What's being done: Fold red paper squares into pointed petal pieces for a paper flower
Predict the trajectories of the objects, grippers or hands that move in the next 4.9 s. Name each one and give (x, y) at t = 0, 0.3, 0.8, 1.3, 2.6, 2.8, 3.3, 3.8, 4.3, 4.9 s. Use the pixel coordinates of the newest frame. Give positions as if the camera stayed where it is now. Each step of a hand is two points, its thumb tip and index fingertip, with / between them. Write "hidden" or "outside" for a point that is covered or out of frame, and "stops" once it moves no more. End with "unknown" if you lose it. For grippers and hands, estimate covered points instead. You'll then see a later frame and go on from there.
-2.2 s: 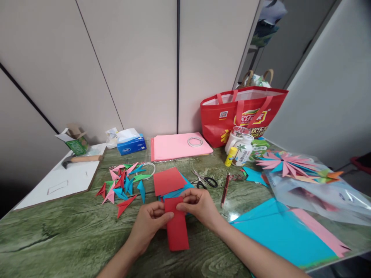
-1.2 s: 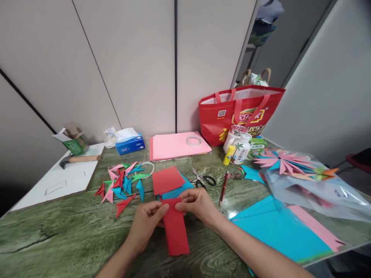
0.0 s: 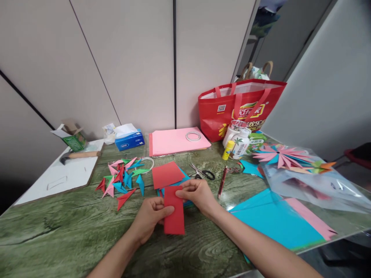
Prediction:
red paper square: (174, 210) (172, 207) (171, 203) (171, 203) (172, 201) (172, 202) (171, 204) (171, 211) (175, 229) (175, 237)
left hand: (177, 209)/(175, 208) (175, 206)/(173, 206) (175, 207)/(175, 203) (175, 209)/(174, 205) (178, 215)/(179, 208) (179, 215)/(179, 209) (169, 200)/(173, 214) (170, 202)/(157, 217) (175, 218)/(161, 226) (180, 224)/(161, 231)
right hand: (176, 194)/(180, 190) (174, 198)/(176, 190) (176, 205)/(178, 196) (176, 205)/(178, 198) (176, 200)/(179, 197) (175, 201)/(179, 197) (175, 204)/(180, 200) (174, 209)/(174, 204) (173, 216)/(168, 210) (183, 199)/(178, 199)

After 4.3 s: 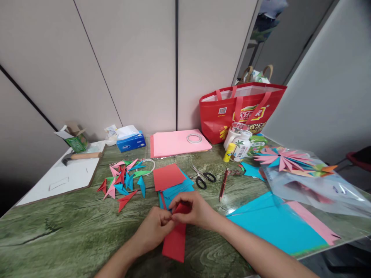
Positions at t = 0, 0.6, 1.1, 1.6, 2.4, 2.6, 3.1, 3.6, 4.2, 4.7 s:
red paper square: (177, 232) (177, 239) (175, 220) (179, 207) (181, 193) (175, 195) (173, 190) (169, 194) (168, 188) (168, 189)
left hand: (177, 220)/(162, 227) (182, 227)/(163, 233) (177, 209)/(174, 222) (171, 207)/(170, 218) (171, 205)/(171, 192) (160, 195)/(162, 191) (165, 201)/(171, 192) (173, 212)/(176, 208) (166, 198)/(154, 174) (164, 198)/(159, 183)
right hand: (174, 218)/(170, 212) (185, 201)/(180, 201) (175, 203)/(177, 205) (181, 188)/(183, 192) (182, 193)/(181, 175) (179, 210)/(179, 172) (181, 189)/(178, 184) (178, 200)/(174, 185) (172, 206)/(175, 186) (172, 203)/(176, 190)

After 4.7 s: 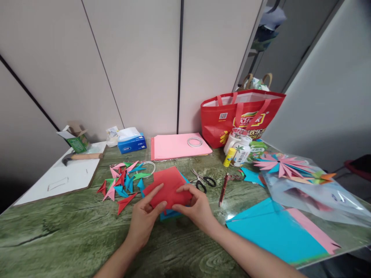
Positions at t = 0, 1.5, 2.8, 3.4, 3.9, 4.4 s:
left hand: (165, 201)/(160, 186) (166, 203)/(161, 190) (163, 199)/(153, 182) (170, 205)/(161, 183) (162, 205)/(157, 180) (170, 204)/(172, 199)
right hand: (172, 207)/(177, 194) (169, 209)/(184, 182) (180, 196)/(188, 187) (175, 204)/(173, 198) (178, 205)/(175, 196) (175, 205)/(174, 197)

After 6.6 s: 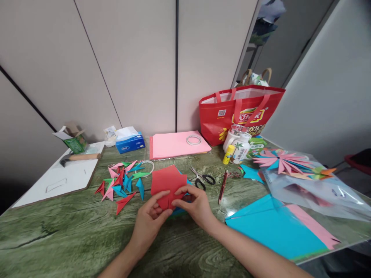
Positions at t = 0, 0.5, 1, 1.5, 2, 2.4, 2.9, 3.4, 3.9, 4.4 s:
left hand: (174, 209)/(170, 192) (173, 208)/(169, 195) (173, 209)/(172, 203) (173, 210)/(174, 208) (172, 209)/(173, 204) (171, 209)/(172, 200) (172, 209)/(171, 199) (165, 204)/(166, 195) (162, 199)/(163, 189) (159, 200)/(161, 186)
right hand: (172, 203)/(176, 197) (172, 203)/(175, 197) (173, 203)/(175, 198) (173, 202)/(174, 197) (173, 202)/(174, 198) (172, 208)/(173, 197) (181, 198)/(182, 189) (181, 194)/(182, 193) (175, 200)/(171, 198) (171, 215)/(168, 206)

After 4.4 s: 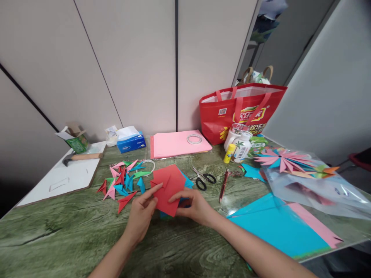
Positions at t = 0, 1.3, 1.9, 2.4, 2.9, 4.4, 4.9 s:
left hand: (160, 198)/(162, 185) (170, 205)/(167, 189) (173, 206)/(168, 188) (173, 204)/(168, 189) (171, 204)/(165, 187) (167, 201)/(161, 188) (170, 205)/(165, 191)
right hand: (172, 214)/(169, 204) (173, 197)/(181, 193) (173, 197)/(180, 193) (171, 199)/(181, 194) (174, 198)/(183, 181) (175, 201)/(178, 192) (174, 202)/(172, 195)

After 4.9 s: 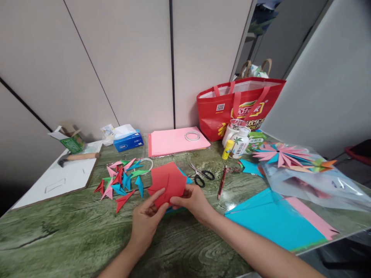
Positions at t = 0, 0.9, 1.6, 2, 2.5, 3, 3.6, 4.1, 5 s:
left hand: (167, 204)/(163, 190) (167, 201)/(163, 190) (166, 201)/(163, 191) (165, 200)/(163, 190) (168, 204)/(163, 184) (167, 204)/(165, 183) (164, 200)/(161, 183) (161, 197)/(160, 186) (161, 196)/(160, 184)
right hand: (172, 201)/(170, 194) (165, 210)/(169, 192) (170, 206)/(170, 192) (174, 205)/(170, 191) (171, 199)/(173, 188) (172, 198)/(175, 187) (172, 198)/(173, 190) (175, 196)/(173, 188) (174, 209)/(170, 195)

